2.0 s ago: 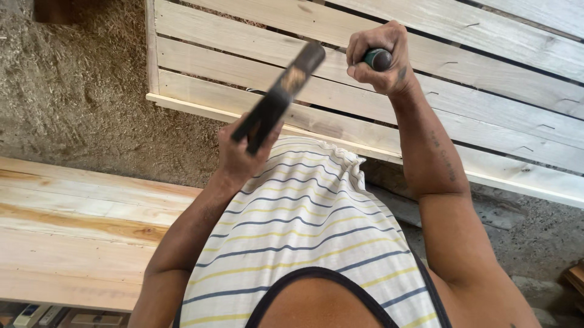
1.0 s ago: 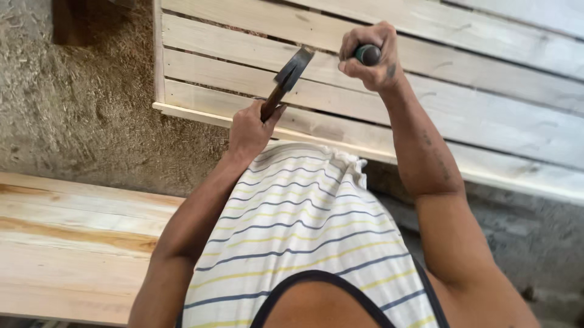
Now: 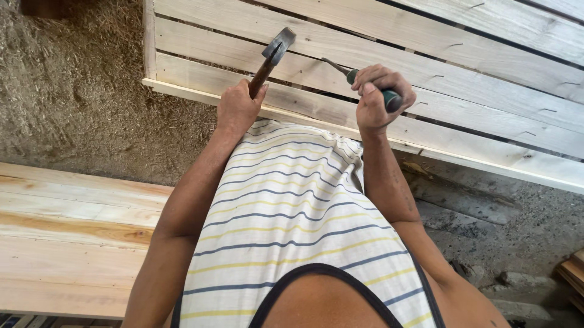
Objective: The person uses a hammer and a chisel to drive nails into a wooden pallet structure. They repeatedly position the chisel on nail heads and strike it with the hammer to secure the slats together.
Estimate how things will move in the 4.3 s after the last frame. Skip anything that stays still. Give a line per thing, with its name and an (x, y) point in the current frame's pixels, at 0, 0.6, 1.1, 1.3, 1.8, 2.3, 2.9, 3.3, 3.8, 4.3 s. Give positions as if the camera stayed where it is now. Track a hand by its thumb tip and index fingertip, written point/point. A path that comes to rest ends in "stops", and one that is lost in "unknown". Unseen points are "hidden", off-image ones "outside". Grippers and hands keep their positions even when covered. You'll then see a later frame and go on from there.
claw hammer with wooden handle: (269, 64) (270, 61) (265, 84) (270, 89) (282, 94) (277, 161) (287, 94) (287, 98) (291, 101) (339, 120)
green-handled chisel: (364, 83) (360, 76) (353, 73) (350, 73) (353, 70) (359, 77) (404, 90) (494, 188) (471, 247) (505, 186)
left hand: (267, 87)/(253, 93) (270, 89)/(254, 100) (270, 117)/(259, 122) (274, 121)/(263, 127) (285, 125)/(273, 125) (288, 150)/(279, 145) (284, 126)/(273, 127) (281, 123)/(268, 125) (285, 123)/(268, 123) (331, 138)/(310, 137)
right hand: (371, 85)/(372, 91) (356, 67)/(357, 73) (341, 78)/(345, 80) (339, 81)/(346, 81) (340, 81)/(345, 79) (348, 87)/(352, 89) (415, 90)/(420, 92) (530, 209)/(533, 212) (502, 269)/(503, 271) (534, 197)/(535, 199)

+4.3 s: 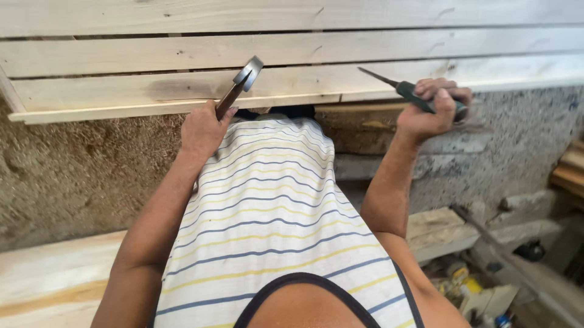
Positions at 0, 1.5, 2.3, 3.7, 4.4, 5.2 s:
claw hammer with wooden handle: (237, 88) (341, 99) (332, 86) (280, 71) (327, 51) (318, 21)
green-handled chisel: (413, 94) (402, 30) (399, 26) (417, 10) (410, 11) (412, 11)
left hand: (235, 110)/(216, 117) (334, 121)/(321, 116) (335, 100)/(321, 101) (288, 90)/(272, 108) (341, 53)/(320, 61) (329, 40)/(310, 56)
right hand: (443, 94)/(445, 96) (400, 22)/(399, 26) (398, 18)/(396, 22) (422, 8)/(422, 18) (399, 16)/(404, 20) (406, 11)/(406, 13)

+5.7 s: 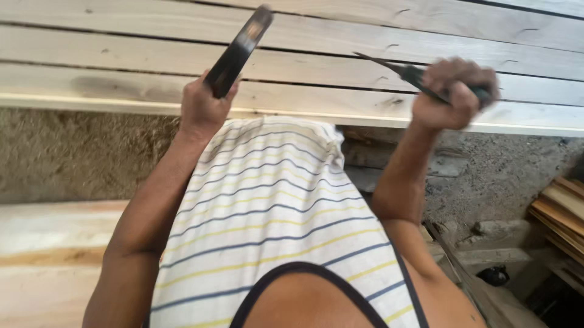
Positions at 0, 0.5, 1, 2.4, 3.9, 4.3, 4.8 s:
claw hammer with wooden handle: (235, 56) (235, 54) (216, 79) (217, 64) (237, 69) (241, 40) (232, 36)
green-handled chisel: (422, 79) (459, 123) (394, 50) (312, 5) outside (306, 11) outside
left hand: (238, 82)/(224, 82) (240, 82)/(221, 95) (224, 101)/(210, 115) (229, 88)/(219, 106) (238, 54)/(229, 55) (235, 59)/(224, 63) (230, 60)/(218, 70)
right hand: (448, 86)/(450, 86) (486, 127)/(485, 130) (422, 55)/(423, 58) (306, 7)/(316, 13) (310, 12)/(313, 12) (301, 18)/(308, 21) outside

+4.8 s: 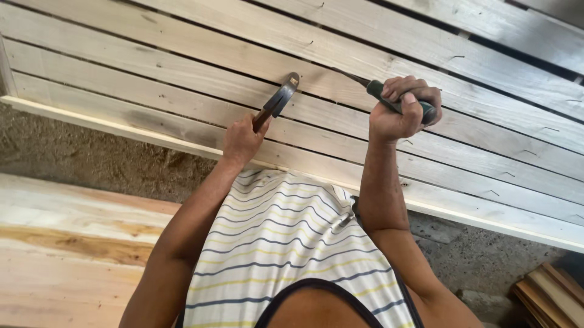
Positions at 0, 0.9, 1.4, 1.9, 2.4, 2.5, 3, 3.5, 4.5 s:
claw hammer with wooden handle: (276, 102) (287, 72) (276, 123) (291, 55) (279, 75) (278, 78) (276, 75) (277, 78) (287, 66)
green-handled chisel: (383, 93) (370, 76) (371, 80) (372, 80) (417, 66) (407, 57) (416, 47) (402, 49) (396, 45)
left hand: (269, 121)/(256, 125) (284, 112)/(274, 110) (291, 104)/(281, 108) (292, 95)/(276, 98) (273, 99)/(258, 105) (273, 97)/(259, 105) (272, 95)/(258, 105) (272, 96)/(259, 104) (295, 54)/(290, 61)
right hand: (409, 98)/(411, 100) (360, 78)/(367, 84) (363, 87)/(365, 90) (365, 85)/(369, 88) (440, 75)/(443, 78) (439, 59)/(440, 63) (449, 47)/(450, 51) (415, 46)/(417, 49) (385, 43)/(385, 48)

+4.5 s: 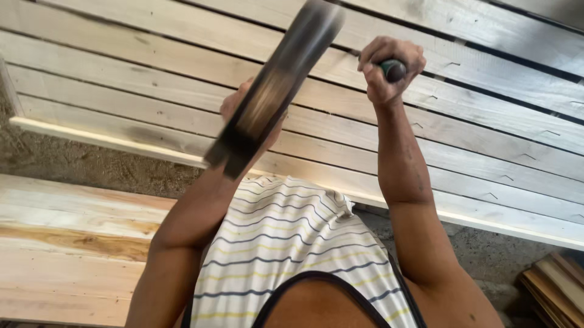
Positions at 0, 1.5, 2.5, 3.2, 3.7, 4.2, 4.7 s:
claw hammer with wooden handle: (272, 91) (283, 79) (351, 209) (365, 214) (391, 206) (391, 239) (396, 206)
green-handled chisel: (381, 65) (448, 285) (486, 214) (471, 203) (472, 198) (487, 210) (488, 201)
left hand: (279, 81)/(276, 85) (269, 117)/(255, 110) (363, 227)/(353, 230) (381, 228)/(375, 233) (406, 224)/(396, 223) (412, 246)/(399, 236) (405, 222)/(393, 223)
right hand: (370, 63)/(371, 67) (480, 307)/(476, 310) (517, 210)/(513, 210) (486, 192)/(483, 195) (483, 188)/(480, 189) (506, 203)/(503, 205) (507, 199)/(504, 198)

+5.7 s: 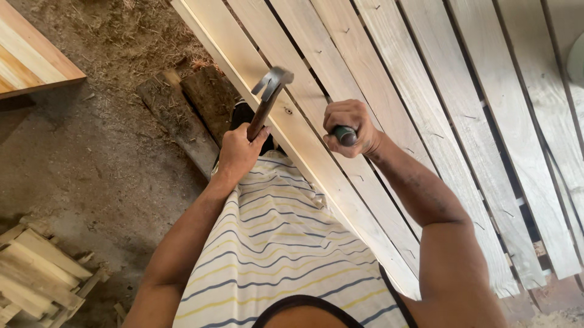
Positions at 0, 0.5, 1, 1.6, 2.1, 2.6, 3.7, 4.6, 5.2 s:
claw hammer with wooden handle: (267, 100) (306, 70) (271, 72) (286, 70) (281, 77) (283, 79) (282, 78) (304, 64) (338, 32)
green-handled chisel: (339, 127) (343, 126) (343, 125) (398, 110) (390, 104) (386, 104) (381, 96) (379, 90) (382, 98)
left hand: (269, 127)/(258, 137) (297, 109)/(281, 111) (294, 109)/(283, 113) (280, 101)/(264, 106) (276, 101)/(259, 109) (276, 102)/(260, 111) (277, 102)/(262, 110) (324, 82)/(309, 84) (326, 76)/(311, 79)
right hand: (329, 135)/(338, 132) (332, 135)/(339, 131) (333, 136)/(340, 135) (409, 118)/(408, 119) (401, 112)/(401, 112) (402, 109)/(395, 113) (367, 112)/(381, 111) stops

